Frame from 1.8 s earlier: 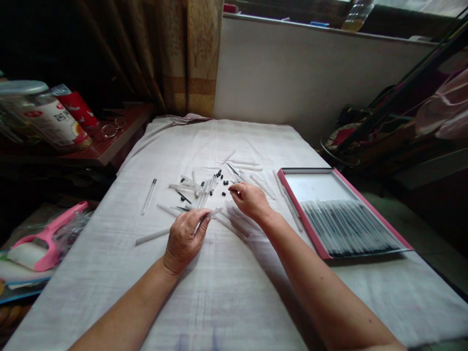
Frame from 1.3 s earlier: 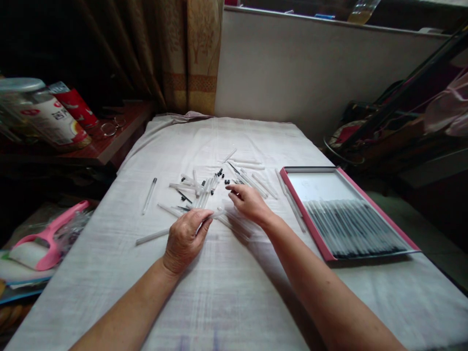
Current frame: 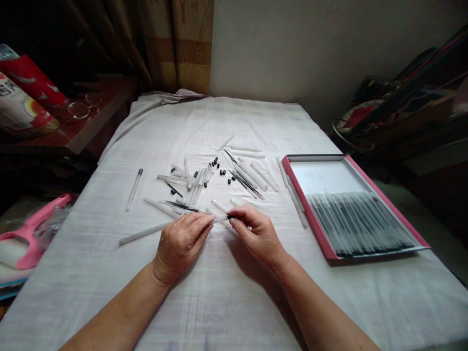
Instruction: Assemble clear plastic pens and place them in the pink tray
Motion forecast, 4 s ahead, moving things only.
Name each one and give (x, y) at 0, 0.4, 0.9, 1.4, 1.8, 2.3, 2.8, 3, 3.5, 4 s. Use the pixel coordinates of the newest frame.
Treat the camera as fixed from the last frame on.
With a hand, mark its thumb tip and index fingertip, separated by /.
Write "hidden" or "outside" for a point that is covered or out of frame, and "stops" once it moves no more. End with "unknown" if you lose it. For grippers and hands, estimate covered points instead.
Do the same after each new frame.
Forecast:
clear pen barrel: (216, 220) (218, 223) (217, 221) (218, 221) (217, 220) (217, 220) (217, 220) (217, 220) (225, 196) (198, 211)
left hand: (209, 227)/(216, 219) (211, 230)/(218, 221) (210, 228)/(216, 219) (210, 228)/(215, 220) (210, 228)/(215, 220) (210, 228)/(215, 220) (209, 228)/(216, 219) (209, 228)/(216, 220) (199, 217)/(201, 205) (190, 206)/(196, 205)
right hand: (231, 221)/(226, 218) (230, 219)/(229, 227) (231, 222)/(229, 220) (232, 221)/(228, 221) (231, 221)/(229, 221) (232, 221)/(228, 220) (232, 222)/(228, 219) (231, 221)/(228, 220) (247, 205)/(240, 205) (222, 225)/(218, 223)

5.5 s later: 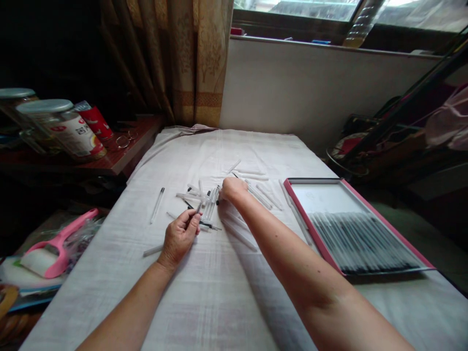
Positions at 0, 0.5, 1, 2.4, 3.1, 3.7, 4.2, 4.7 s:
clear pen barrel: (197, 212) (210, 223) (228, 233) (241, 222) (392, 215) (394, 237) hidden hidden
clear pen cap: hidden (239, 213) (241, 229) (255, 217) (385, 194) hidden hidden hidden
left hand: (199, 215)/(201, 216) (211, 227)/(215, 219) (222, 238)/(227, 231) (223, 237)/(227, 229) (222, 237)/(227, 223) (222, 238)/(227, 224) (217, 233)/(221, 223) (168, 207)/(161, 198)
right hand: (222, 193)/(225, 190) (242, 215)/(237, 212) (244, 231)/(238, 227) (250, 222)/(246, 217) (385, 204)/(384, 198) (385, 225)/(383, 221) (356, 200)/(352, 194) (264, 203)/(265, 192)

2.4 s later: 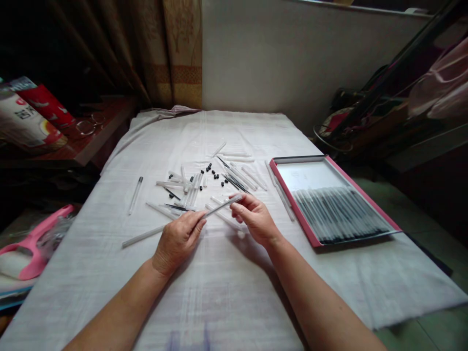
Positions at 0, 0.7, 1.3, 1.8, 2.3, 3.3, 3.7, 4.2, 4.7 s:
clear pen barrel: (222, 206) (367, 186) (368, 207) hidden hidden hidden hidden hidden hidden
clear pen cap: (235, 199) (362, 167) hidden hidden hidden hidden hidden hidden hidden
bunch of clear barrels and refills: (239, 175) (239, 175) (239, 175) (239, 175) (239, 177) (230, 180) (228, 190) (226, 188) (226, 193)
bunch of clear pen caps and parts: (179, 185) (179, 185) (179, 185) (179, 185) (179, 185) (179, 185) (179, 184) (188, 205) (189, 223)
left hand: (204, 222)/(209, 214) (203, 222)/(209, 208) (204, 223)/(209, 209) (197, 219)/(202, 208) (145, 197)/(138, 189) (195, 203)/(193, 189) (189, 177)/(188, 167) (196, 193)/(195, 190) (181, 222)/(177, 206)
right hand: (229, 204)/(227, 200) (361, 177)/(362, 171) (361, 197)/(360, 193) (335, 175)/(332, 170) (247, 185)/(249, 174) (230, 164)/(230, 168) (216, 149)/(212, 143) (215, 164)/(220, 165) (253, 178)/(259, 172)

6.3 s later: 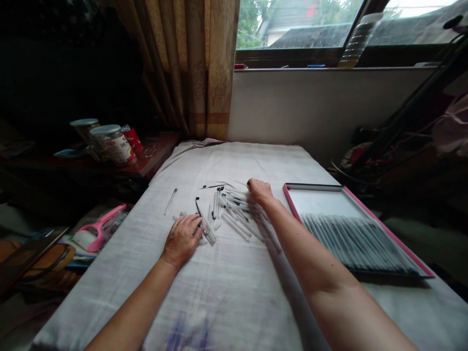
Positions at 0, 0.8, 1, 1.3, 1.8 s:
empty clear pen barrel: hidden (183, 212) (178, 199) (185, 202) (189, 205)
black ink refill: (214, 186) (214, 186) (214, 186) (209, 187) (216, 177)
left hand: (203, 228)/(203, 219) (189, 211)/(198, 214) (179, 202)/(186, 207) (186, 207)/(191, 209) (188, 207)/(193, 206)
right hand: (249, 187)/(247, 186) (213, 228)/(210, 230) (219, 197)/(217, 197) (214, 185)/(213, 185) (220, 179)/(218, 176)

